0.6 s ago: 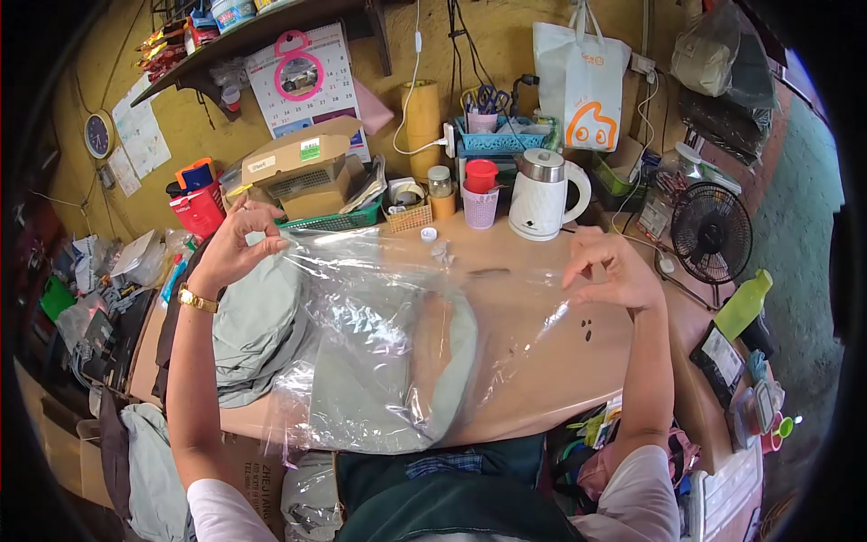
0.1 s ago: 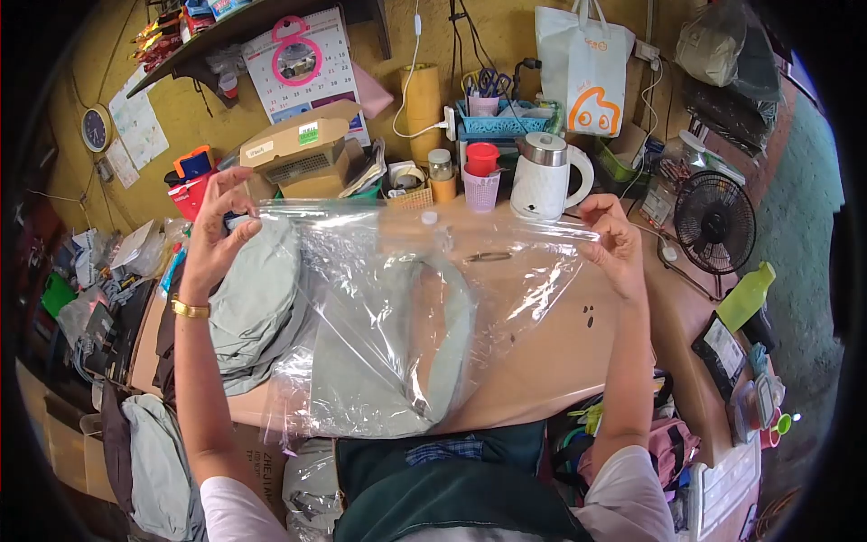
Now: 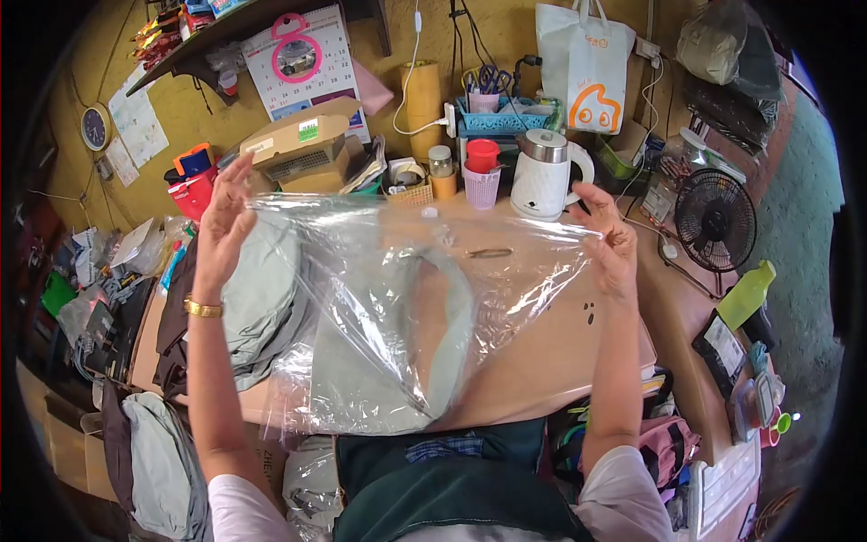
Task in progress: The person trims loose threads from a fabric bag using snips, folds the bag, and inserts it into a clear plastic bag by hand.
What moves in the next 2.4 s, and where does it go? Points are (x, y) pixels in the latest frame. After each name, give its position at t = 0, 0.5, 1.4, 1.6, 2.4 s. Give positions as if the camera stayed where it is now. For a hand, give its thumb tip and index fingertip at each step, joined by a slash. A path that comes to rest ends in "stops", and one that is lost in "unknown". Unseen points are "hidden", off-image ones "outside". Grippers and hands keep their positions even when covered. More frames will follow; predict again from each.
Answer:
clear plastic bag holding folded grey-green fabric: (404, 309) (394, 340) (385, 344) (387, 345) (394, 340)
left hand: (251, 204)/(250, 199) (458, 293)/(431, 196) (437, 330)/(449, 312) (425, 320)/(428, 310) (446, 294)/(442, 291)
right hand: (582, 243)/(592, 245) (444, 273)/(446, 255) (450, 273)/(450, 261) (450, 262)/(453, 257) (451, 269)/(455, 242)

